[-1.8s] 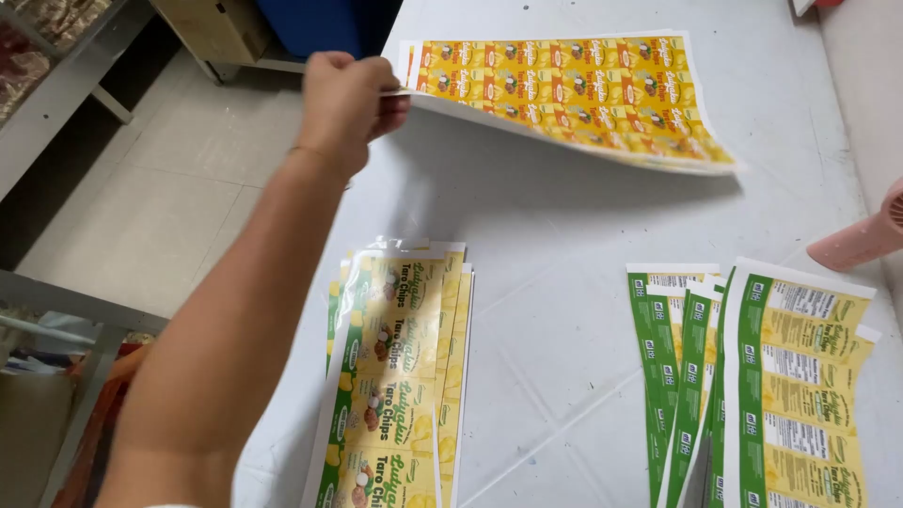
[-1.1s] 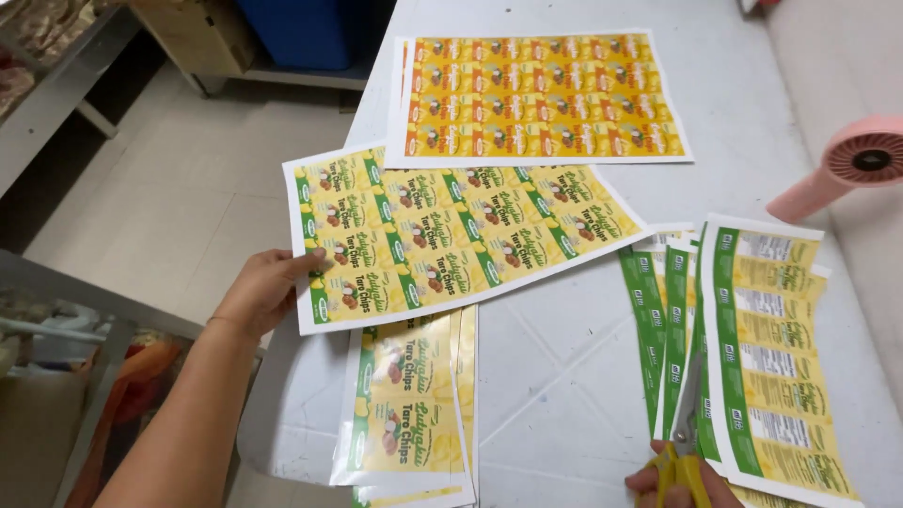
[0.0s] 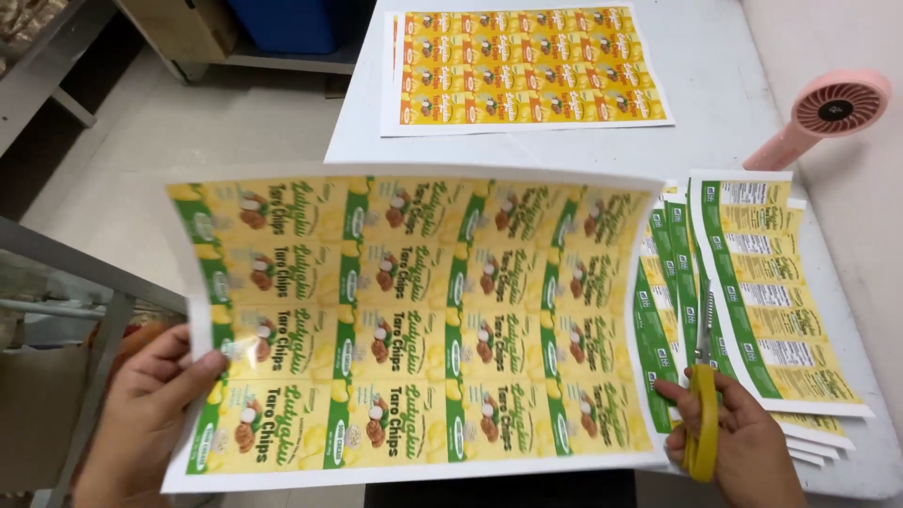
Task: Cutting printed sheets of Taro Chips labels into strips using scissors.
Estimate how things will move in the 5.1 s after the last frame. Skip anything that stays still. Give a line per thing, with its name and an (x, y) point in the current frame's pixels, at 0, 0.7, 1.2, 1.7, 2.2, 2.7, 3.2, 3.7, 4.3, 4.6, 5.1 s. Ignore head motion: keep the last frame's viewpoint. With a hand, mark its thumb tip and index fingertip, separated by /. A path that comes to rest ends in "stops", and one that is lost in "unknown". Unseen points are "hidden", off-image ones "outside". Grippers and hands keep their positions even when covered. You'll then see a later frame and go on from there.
yellow-green Taro Chips label sheet: (416, 322) (445, 378) (407, 331) (448, 309) (518, 365) (433, 317) (428, 349) (445, 397) (438, 362) (435, 335) (431, 343)
yellow-handled scissors: (703, 388) (695, 416) (723, 441) (766, 433) (811, 435) outside outside outside outside outside outside
left hand: (220, 359)/(227, 331) (285, 403)/(295, 387) (244, 384)/(250, 348) (275, 355)/(287, 323) (343, 349)/(352, 341) (286, 366)/(283, 360) (285, 388)/(282, 377) (314, 396)/(316, 390) (313, 376)/(313, 357) (297, 385)/(296, 365) (297, 386)/(297, 363)
right hand: (684, 392)/(684, 372) (675, 426)/(681, 398) (701, 447)/(699, 427) (707, 443)/(726, 414) (741, 442)/(771, 411) outside outside outside outside outside outside

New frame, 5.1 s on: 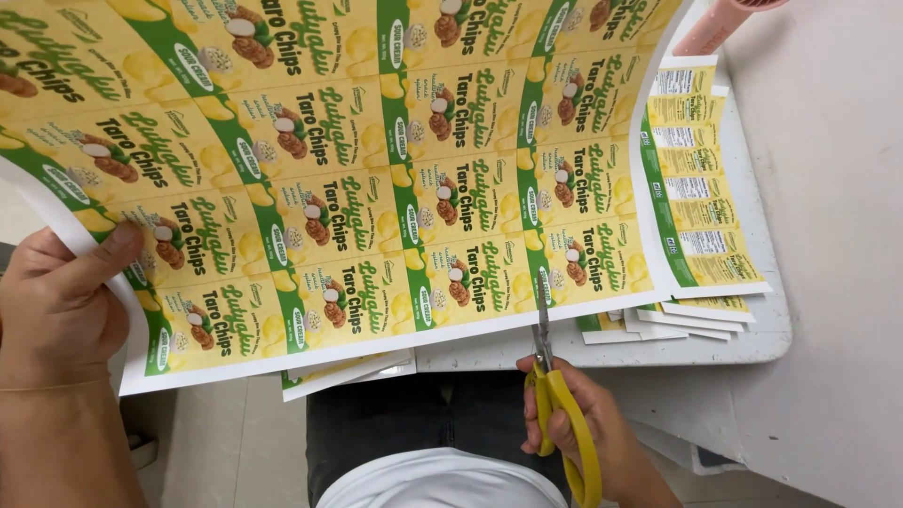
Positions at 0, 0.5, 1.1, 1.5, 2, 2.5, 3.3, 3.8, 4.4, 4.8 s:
yellow-green Taro Chips label sheet: (360, 162) (351, 168) (351, 167) (353, 171) (350, 171) (346, 163) (360, 182) (355, 199) (354, 164) (359, 161)
yellow-handled scissors: (552, 381) (545, 384) (544, 384) (545, 383) (544, 381) (541, 378) (543, 378) (536, 378) (540, 370) (541, 359)
left hand: (132, 229)/(126, 190) (120, 229)/(113, 188) (120, 232)/(109, 184) (121, 230)/(116, 191) (121, 232)/(112, 189) (111, 225)/(99, 181) (117, 232)/(110, 200) (113, 231)/(106, 190) (114, 224)/(107, 191) (118, 219)/(113, 193)
right hand: (547, 405)/(513, 367) (544, 410)/(509, 371) (547, 415)/(509, 368) (544, 412)/(509, 369) (539, 410)/(508, 372) (533, 407)/(507, 367) (537, 401)/(508, 365) (527, 404)/(507, 365) (533, 393)/(509, 358) (539, 375)/(504, 352)

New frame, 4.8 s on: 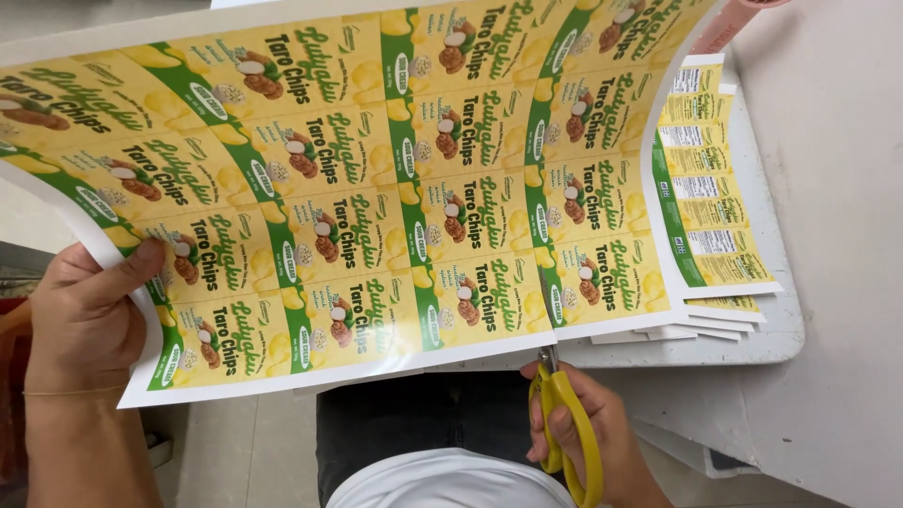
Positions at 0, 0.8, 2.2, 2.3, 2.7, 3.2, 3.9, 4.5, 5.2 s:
yellow-green Taro Chips label sheet: (378, 190) (371, 183) (384, 218) (386, 213) (383, 206) (380, 201) (383, 245) (379, 208) (371, 174)
yellow-handled scissors: (555, 387) (548, 380) (552, 380) (553, 383) (545, 398) (542, 398) (550, 399) (548, 394) (544, 371)
left hand: (156, 245)/(153, 220) (146, 242)/(147, 208) (147, 246)/(159, 214) (147, 245)/(157, 218) (131, 250)/(144, 237) (133, 223)/(119, 159) (139, 229)/(127, 171) (134, 218)/(125, 184) (118, 196)/(105, 158)
right hand: (552, 403)/(517, 379) (536, 399)/(517, 365) (542, 381)/(517, 381) (542, 385)/(514, 376) (531, 402)/(511, 404) (537, 400)/(505, 389) (540, 400)/(521, 412) (534, 399)/(516, 399) (526, 377)/(551, 372)

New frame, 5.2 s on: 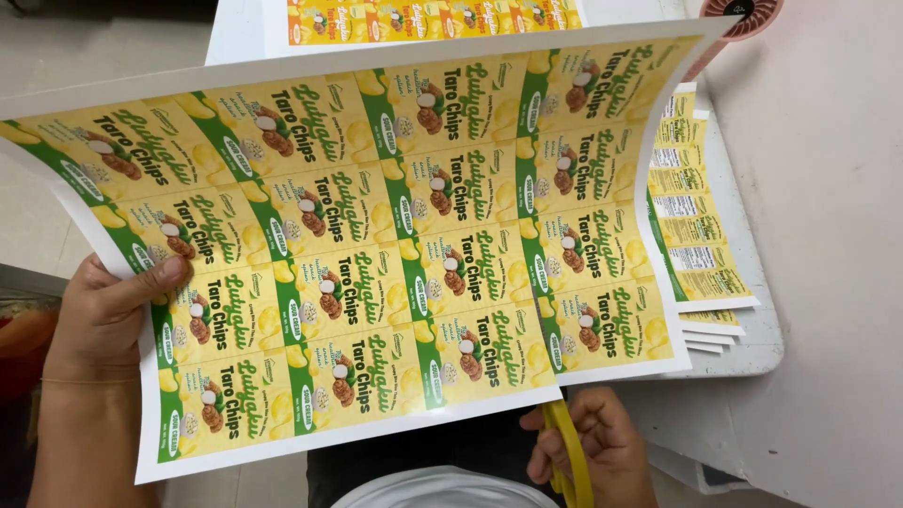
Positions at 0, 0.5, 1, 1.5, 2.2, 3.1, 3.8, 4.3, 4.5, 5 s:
yellow-green Taro Chips label sheet: (392, 243) (393, 251) (396, 244) (393, 239) (394, 243) (389, 235) (387, 226) (385, 236) (382, 234) (379, 228)
yellow-handled scissors: (563, 426) (566, 421) (578, 409) (578, 412) (577, 412) (574, 416) (578, 399) (573, 371) stops
left hand: (181, 265)/(175, 235) (182, 265)/(176, 230) (187, 266)/(177, 226) (178, 263)/(165, 235) (178, 263)/(169, 223) (173, 260)/(169, 216) (169, 248)/(166, 209) (167, 254)/(168, 209) (164, 252)/(163, 209) (157, 249)/(149, 215)
right hand: (545, 433)/(569, 427) (558, 425)/(536, 374) (559, 402)/(530, 363) (542, 406)/(532, 355) (599, 399)/(527, 360) (541, 391)/(526, 350) (594, 377)/(526, 332) (559, 348)/(526, 321) (552, 352)/(527, 318) (545, 351)/(530, 313)

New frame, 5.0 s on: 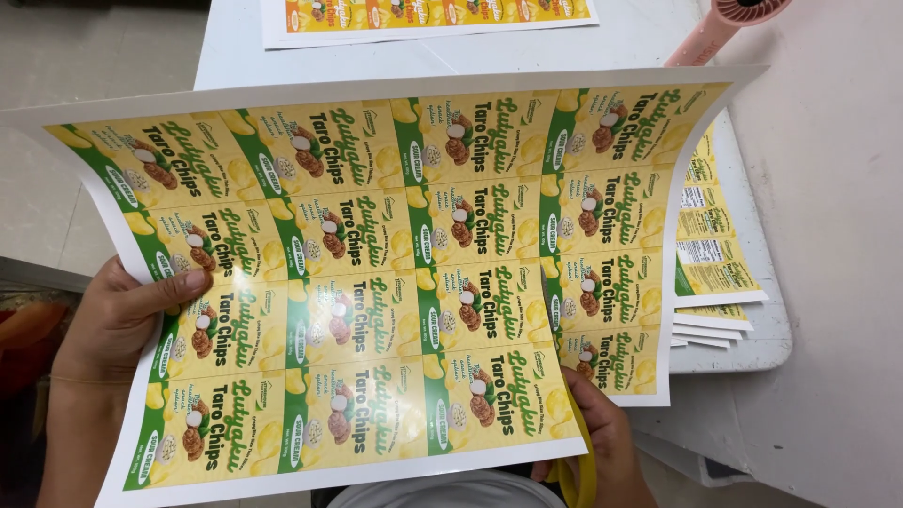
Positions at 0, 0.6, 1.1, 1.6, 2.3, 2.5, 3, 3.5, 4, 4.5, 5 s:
yellow-green Taro Chips label sheet: (402, 275) (393, 268) (392, 271) (383, 272) (384, 282) (385, 280) (387, 300) (397, 363) (399, 366) (383, 358) (384, 359)
yellow-handled scissors: (578, 426) (571, 401) (569, 397) (559, 362) (559, 357) (561, 354) (559, 364) (599, 506) outside (591, 471) (591, 466)
left hand: (204, 278)/(203, 247) (196, 273)/(200, 235) (195, 274)/(200, 234) (183, 277)/(185, 232) (180, 286)/(189, 245) (179, 287)/(187, 242) (186, 297)/(197, 252) (200, 291)/(236, 254) (206, 290)/(240, 254) (192, 296)/(231, 259) (195, 292)/(231, 259)
right hand: (555, 408)/(541, 370) (555, 371)/(529, 341) (544, 380)/(529, 339) (538, 364)/(526, 326) (534, 360)/(523, 318) (531, 360)/(526, 315) (542, 369)/(524, 332) (585, 503)/(559, 446) outside/(560, 452) (574, 459)/(549, 415) (553, 464)/(551, 406)

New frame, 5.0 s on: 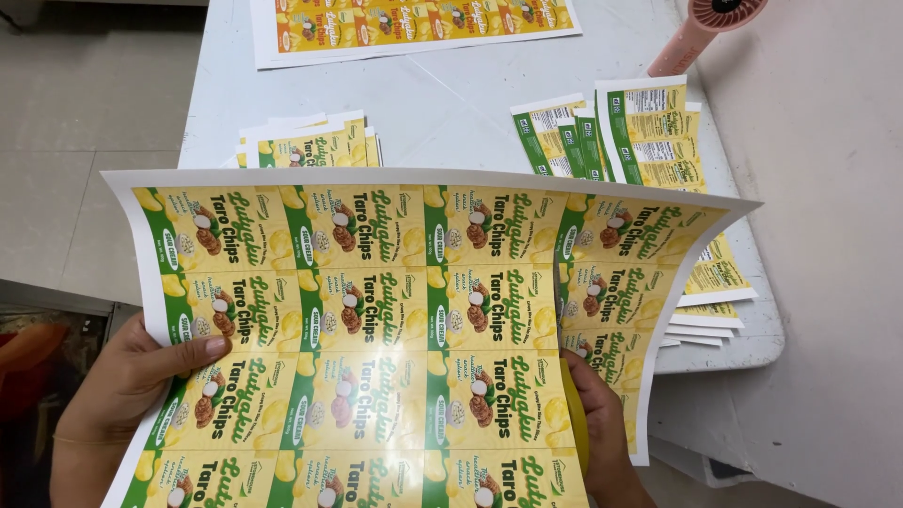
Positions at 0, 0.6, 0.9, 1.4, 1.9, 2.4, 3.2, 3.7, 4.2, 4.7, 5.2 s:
yellow-green Taro Chips label sheet: (395, 346) (394, 344) (391, 344) (385, 346) (379, 347) (380, 347) (369, 343) (370, 342) (348, 328) (269, 277) (226, 235)
yellow-handled scissors: (570, 384) (570, 362) (569, 359) (568, 354) (567, 343) (566, 338) (568, 319) (567, 314) (573, 279) (642, 218) (578, 390)
strip of Taro Chips labels: hidden hidden hidden hidden hidden hidden hidden hidden (621, 240) (566, 244) (566, 244)
left hand: (222, 344)/(235, 301) (222, 348)/(230, 302) (219, 345)/(230, 298) (219, 350)/(227, 302) (210, 359)/(218, 318) (211, 359)/(220, 315) (208, 361)/(216, 322) (207, 361)/(216, 325) (198, 346)/(202, 300) (139, 297)/(123, 266) (37, 251)/(35, 237)
right hand: (545, 391)/(534, 347) (550, 365)/(530, 332) (535, 369)/(530, 333) (571, 367)/(532, 319) (537, 351)/(528, 305) (527, 362)/(533, 303) (531, 340)/(533, 289) (530, 334)/(534, 285) (543, 296)/(538, 260) (656, 215)/(605, 204) (629, 447)/(542, 380)

